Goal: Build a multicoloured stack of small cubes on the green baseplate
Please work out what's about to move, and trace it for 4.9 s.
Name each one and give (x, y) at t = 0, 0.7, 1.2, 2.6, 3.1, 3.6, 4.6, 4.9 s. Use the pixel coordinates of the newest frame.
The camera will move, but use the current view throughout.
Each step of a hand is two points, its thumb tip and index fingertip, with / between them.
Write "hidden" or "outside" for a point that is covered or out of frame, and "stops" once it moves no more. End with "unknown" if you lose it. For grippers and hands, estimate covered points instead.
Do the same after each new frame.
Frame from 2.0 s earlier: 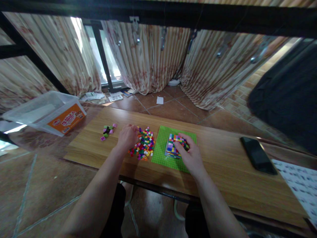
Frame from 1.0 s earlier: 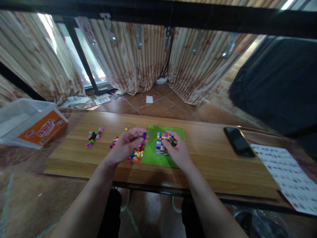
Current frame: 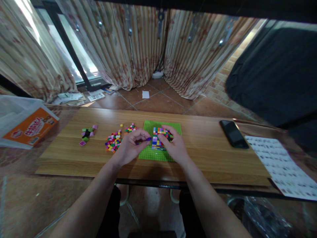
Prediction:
small purple cube: (148, 139) (151, 142) (152, 141) (154, 136) (151, 136) (153, 143) stops
small purple cube: (151, 139) (154, 143) (154, 142) (163, 135) (171, 131) (172, 131) hidden hidden
left hand: (151, 143)/(150, 140) (152, 145)/(151, 140) (152, 144)/(152, 143) (155, 139)/(155, 139) (150, 138)/(152, 138) (152, 145)/(152, 147) (156, 145)/(153, 142) (157, 144)/(152, 140)

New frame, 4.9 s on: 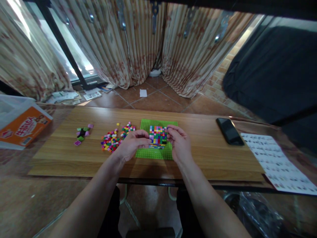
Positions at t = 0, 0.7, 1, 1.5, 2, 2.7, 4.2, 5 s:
small purple cube: hidden (166, 129) (156, 136) (153, 138) (154, 138) (152, 140) (152, 140) hidden
left hand: (153, 142)/(149, 139) (146, 136)/(144, 135) (149, 138)/(148, 138) (151, 141)/(154, 144) (151, 138)/(150, 146) (151, 138)/(151, 140) (153, 136)/(151, 141) (156, 138)/(152, 140)
right hand: (169, 129)/(168, 127) (165, 131)/(165, 128) (158, 140)/(154, 136) (155, 140)/(152, 136) (158, 141)/(154, 138) (155, 141)/(153, 141) (155, 141)/(155, 142) (163, 131)/(165, 127)

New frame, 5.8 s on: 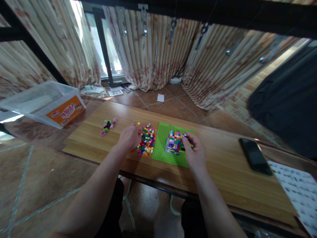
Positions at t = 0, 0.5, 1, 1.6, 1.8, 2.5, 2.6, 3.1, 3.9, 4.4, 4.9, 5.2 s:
left hand: (139, 135)/(142, 134) (142, 132)/(141, 131) (150, 132)/(150, 131) (172, 144)/(176, 136) (171, 142)/(174, 133) (172, 142)/(172, 136) (172, 141)/(172, 135) (172, 141)/(173, 136) (173, 139)/(171, 134) (174, 142)/(170, 132) (177, 143)/(172, 133) (160, 125)/(158, 124)
right hand: (184, 138)/(184, 134) (185, 138)/(184, 133) (186, 137)/(185, 133) (179, 146)/(174, 140) (183, 144)/(179, 140) (180, 146)/(178, 147) (179, 146)/(178, 147) (178, 144)/(177, 148) (187, 142)/(185, 140) (188, 142)/(184, 139) (191, 143)/(187, 140) (166, 154)/(161, 151)

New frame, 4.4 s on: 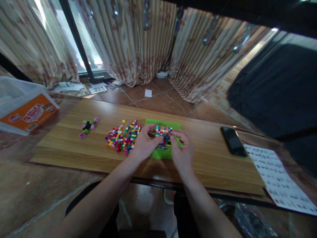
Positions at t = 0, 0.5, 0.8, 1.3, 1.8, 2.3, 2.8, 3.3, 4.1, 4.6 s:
small magenta cube: hidden hidden hidden hidden hidden hidden (122, 141) (150, 136) hidden hidden
left hand: (161, 137)/(156, 127) (163, 138)/(158, 128) (144, 122)/(142, 120) (128, 119)/(128, 118) (120, 118)/(119, 116) (116, 117)/(115, 115) (121, 121)/(122, 119) (151, 138)/(150, 136) (159, 138)/(158, 145) (161, 138)/(156, 145)
right hand: (173, 136)/(170, 134) (176, 137)/(172, 134) (152, 151)/(146, 149) (133, 157)/(130, 152) (141, 149)/(136, 150) (115, 155)/(118, 153) (125, 143)/(124, 143) (149, 139)/(147, 141) (162, 141)/(159, 138) (165, 141)/(161, 139)

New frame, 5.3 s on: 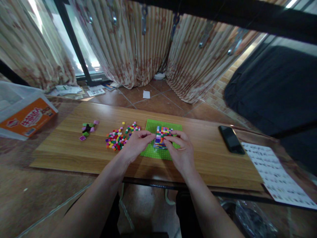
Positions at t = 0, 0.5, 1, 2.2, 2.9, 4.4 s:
left hand: (158, 136)/(154, 142) (157, 136)/(154, 142) (158, 136)/(154, 142) (157, 136)/(154, 142) (160, 136)/(155, 143) (153, 128)/(162, 132)
right hand: (166, 140)/(163, 139) (167, 140)/(164, 139) (169, 140)/(166, 140) (165, 142)/(165, 142) (167, 141)/(166, 140) (156, 140)/(154, 139)

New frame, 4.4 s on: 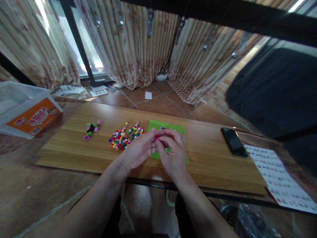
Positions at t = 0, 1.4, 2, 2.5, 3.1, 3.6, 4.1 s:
small magenta cube: (158, 139) (167, 140) (166, 140) (166, 141) hidden hidden hidden
small red cube: hidden hidden hidden hidden hidden (156, 139) (168, 138)
left hand: (157, 129)/(165, 133) (160, 137)/(156, 143) (160, 138)/(156, 143) (160, 138)/(156, 144) (159, 134)/(156, 140) (150, 124)/(164, 132) (154, 130)/(161, 131)
right hand: (159, 141)/(157, 140) (170, 141)/(167, 140) (169, 141)/(167, 141) (169, 143)/(166, 142) (171, 142)/(167, 141) (160, 144)/(157, 139) (171, 140)/(168, 137)

